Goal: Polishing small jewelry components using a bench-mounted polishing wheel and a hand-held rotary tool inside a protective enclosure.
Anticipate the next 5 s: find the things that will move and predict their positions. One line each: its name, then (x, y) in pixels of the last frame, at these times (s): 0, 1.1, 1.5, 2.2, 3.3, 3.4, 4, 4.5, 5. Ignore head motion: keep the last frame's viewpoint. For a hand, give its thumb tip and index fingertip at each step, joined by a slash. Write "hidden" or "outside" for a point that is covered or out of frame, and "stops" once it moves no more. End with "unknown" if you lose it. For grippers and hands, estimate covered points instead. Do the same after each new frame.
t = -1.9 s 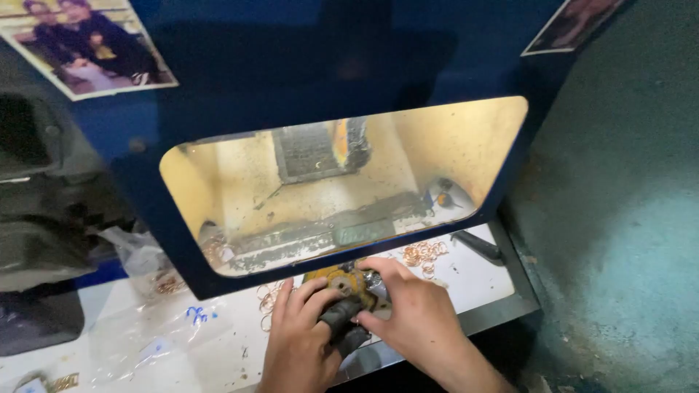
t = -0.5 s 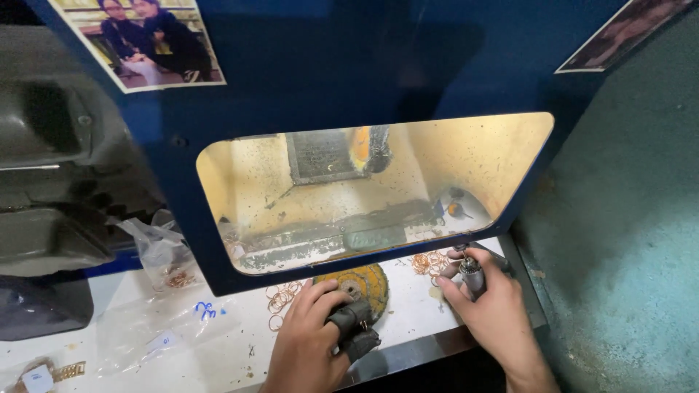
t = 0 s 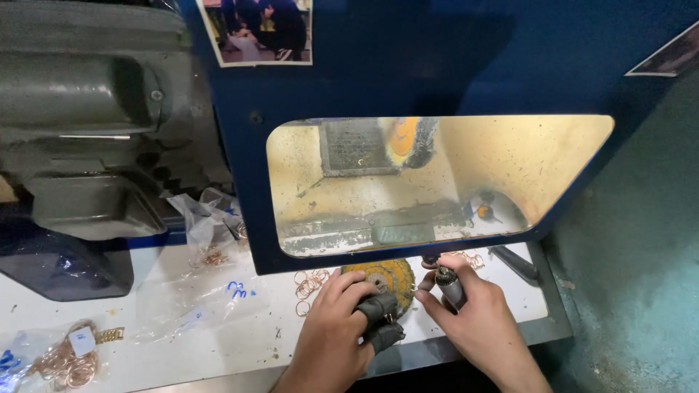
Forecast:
grey hand-held rotary tool: (451, 288) (429, 316) (426, 317) (430, 303) (430, 294) (430, 294) (429, 298) (454, 281) (452, 275)
left hand: (359, 339)/(371, 319) (379, 331)/(378, 313) (364, 338)/(376, 314) (370, 341)/(381, 307) (371, 341)/(378, 312) (372, 336)/(379, 310) (368, 347)/(375, 316) (387, 333)/(381, 314) (400, 334)/(381, 304)
right hand: (420, 295)/(432, 270) (398, 323)/(414, 297) (397, 325)/(412, 300) (395, 322)/(414, 283) (395, 320)/(412, 280) (395, 320)/(411, 278) (399, 312)/(429, 275) (443, 289)/(455, 265) (433, 281)/(449, 259)

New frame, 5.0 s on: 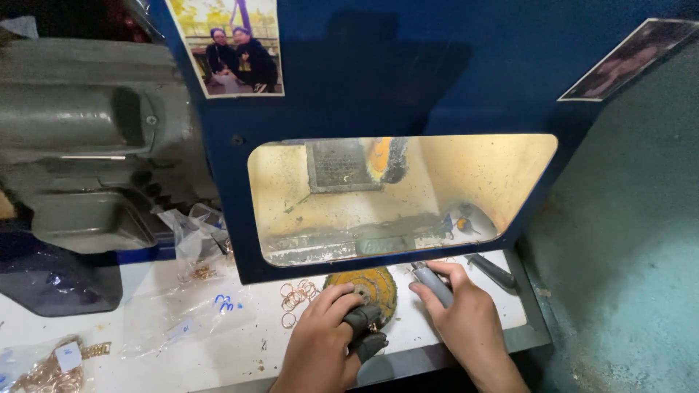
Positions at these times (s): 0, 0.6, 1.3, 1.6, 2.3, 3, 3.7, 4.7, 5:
grey hand-held rotary tool: (434, 285) (438, 323) (419, 322) stops
left hand: (383, 342)/(365, 313) (359, 339)/(370, 317) (356, 340)/(371, 307) (362, 338)/(372, 312) (362, 334)/(369, 311) (351, 342)/(372, 310) (381, 333)/(376, 307) (355, 340)/(369, 315) (353, 340)/(369, 315)
right hand: (415, 290)/(431, 269) (420, 330)/(433, 309) (401, 330)/(409, 309) stops

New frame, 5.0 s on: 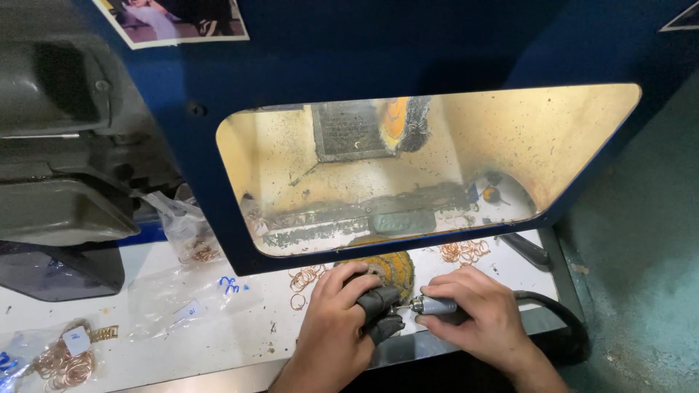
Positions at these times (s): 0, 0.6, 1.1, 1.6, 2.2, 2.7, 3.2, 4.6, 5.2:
grey hand-held rotary tool: (438, 306) (438, 306) (438, 306) (439, 308) (437, 305) (438, 307) (438, 307) (503, 288) (494, 302)
small stack of copper rings: (394, 309) (394, 310) (393, 310) (395, 310) (394, 310) (394, 310) (395, 311) (310, 298) (394, 308)
left hand: (363, 325)/(381, 299) (379, 318)/(387, 293) (391, 320)/(391, 290) (373, 324)/(383, 302) (390, 318)/(387, 290) (360, 326)/(387, 293) (372, 318)/(392, 293) (319, 309)/(301, 279) (405, 324)/(384, 305)
right hand: (416, 318)/(425, 291) (417, 317)/(425, 291) (417, 318)/(426, 290) (417, 317)/(427, 293) (417, 315)/(425, 290) (417, 317)/(426, 293) (417, 317)/(426, 292) (481, 286)/(504, 274) (475, 303)/(501, 291)

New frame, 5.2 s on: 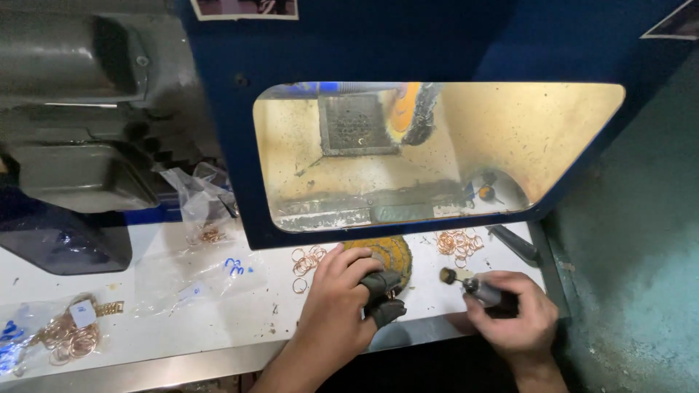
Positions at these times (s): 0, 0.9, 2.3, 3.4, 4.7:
grey hand-held rotary tool: (486, 293) (434, 296) (493, 280) (499, 247) (444, 273)
left hand: (402, 308)/(383, 291) (365, 309)/(379, 287) (319, 290)/(305, 255) (307, 313)/(294, 281) (327, 334)/(318, 290)
right hand: (468, 293)/(492, 282) (414, 304)/(432, 290) (475, 277)/(502, 271) (483, 251)/(496, 234) (424, 278)/(429, 249)

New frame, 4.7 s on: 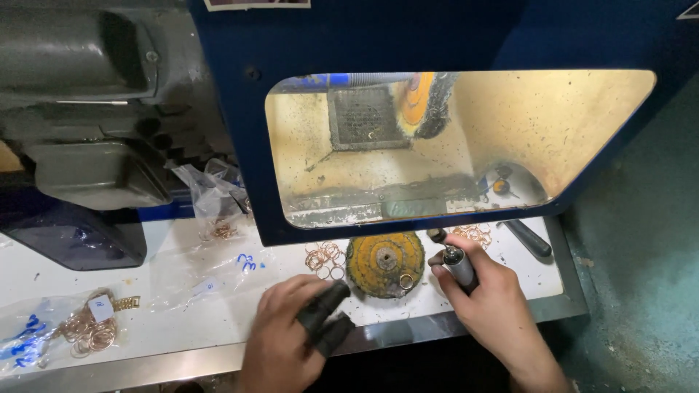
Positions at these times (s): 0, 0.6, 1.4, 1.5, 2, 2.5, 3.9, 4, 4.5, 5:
grey hand-held rotary tool: (460, 267) (443, 277) (427, 274) (426, 277) (430, 281) (427, 290) (429, 294) (429, 295) (450, 291) (497, 250)
left hand: (342, 328)/(332, 284) (372, 321)/(394, 278) (368, 316)/(388, 279) (370, 318)/(391, 287) (371, 315)/(393, 292) (385, 309)/(382, 281) (387, 302)/(388, 288) (388, 300)/(388, 289) (388, 307)/(392, 289) (404, 308)/(395, 289)
right hand: (439, 273)/(444, 243) (418, 285)/(423, 250) (409, 289)/(411, 251) (407, 296)/(406, 255) (404, 298)/(409, 263) (407, 298)/(416, 266) (407, 295)/(420, 274) (408, 296)/(419, 275) (429, 291)/(437, 263) (475, 257)/(489, 231)

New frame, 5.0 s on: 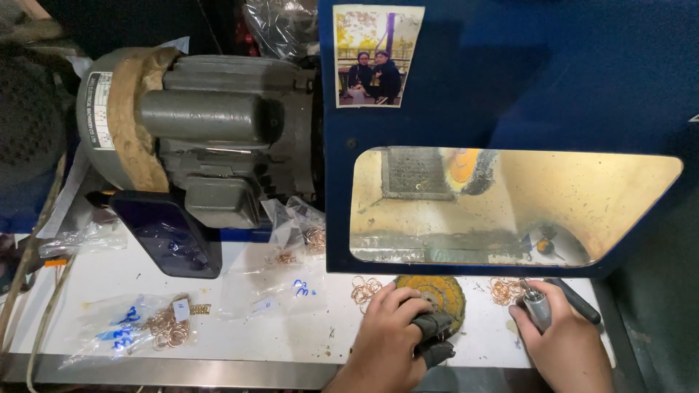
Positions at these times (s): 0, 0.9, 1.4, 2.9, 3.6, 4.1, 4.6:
grey hand-held rotary tool: (538, 310) (569, 308) (550, 300) (501, 323) (475, 314) (473, 298) (489, 304)
left hand: (441, 353)/(433, 334) (448, 352)/(429, 328) (451, 352)/(432, 326) (429, 350)/(430, 328) (423, 345)/(430, 328) (441, 347)/(435, 327) (433, 352)/(431, 330)
right hand: (515, 314)/(530, 290) (550, 309)/(569, 284) (529, 306)/(546, 284) (475, 324)/(487, 294) (446, 339)/(460, 285) (444, 341)/(471, 284) (457, 325)/(477, 288)

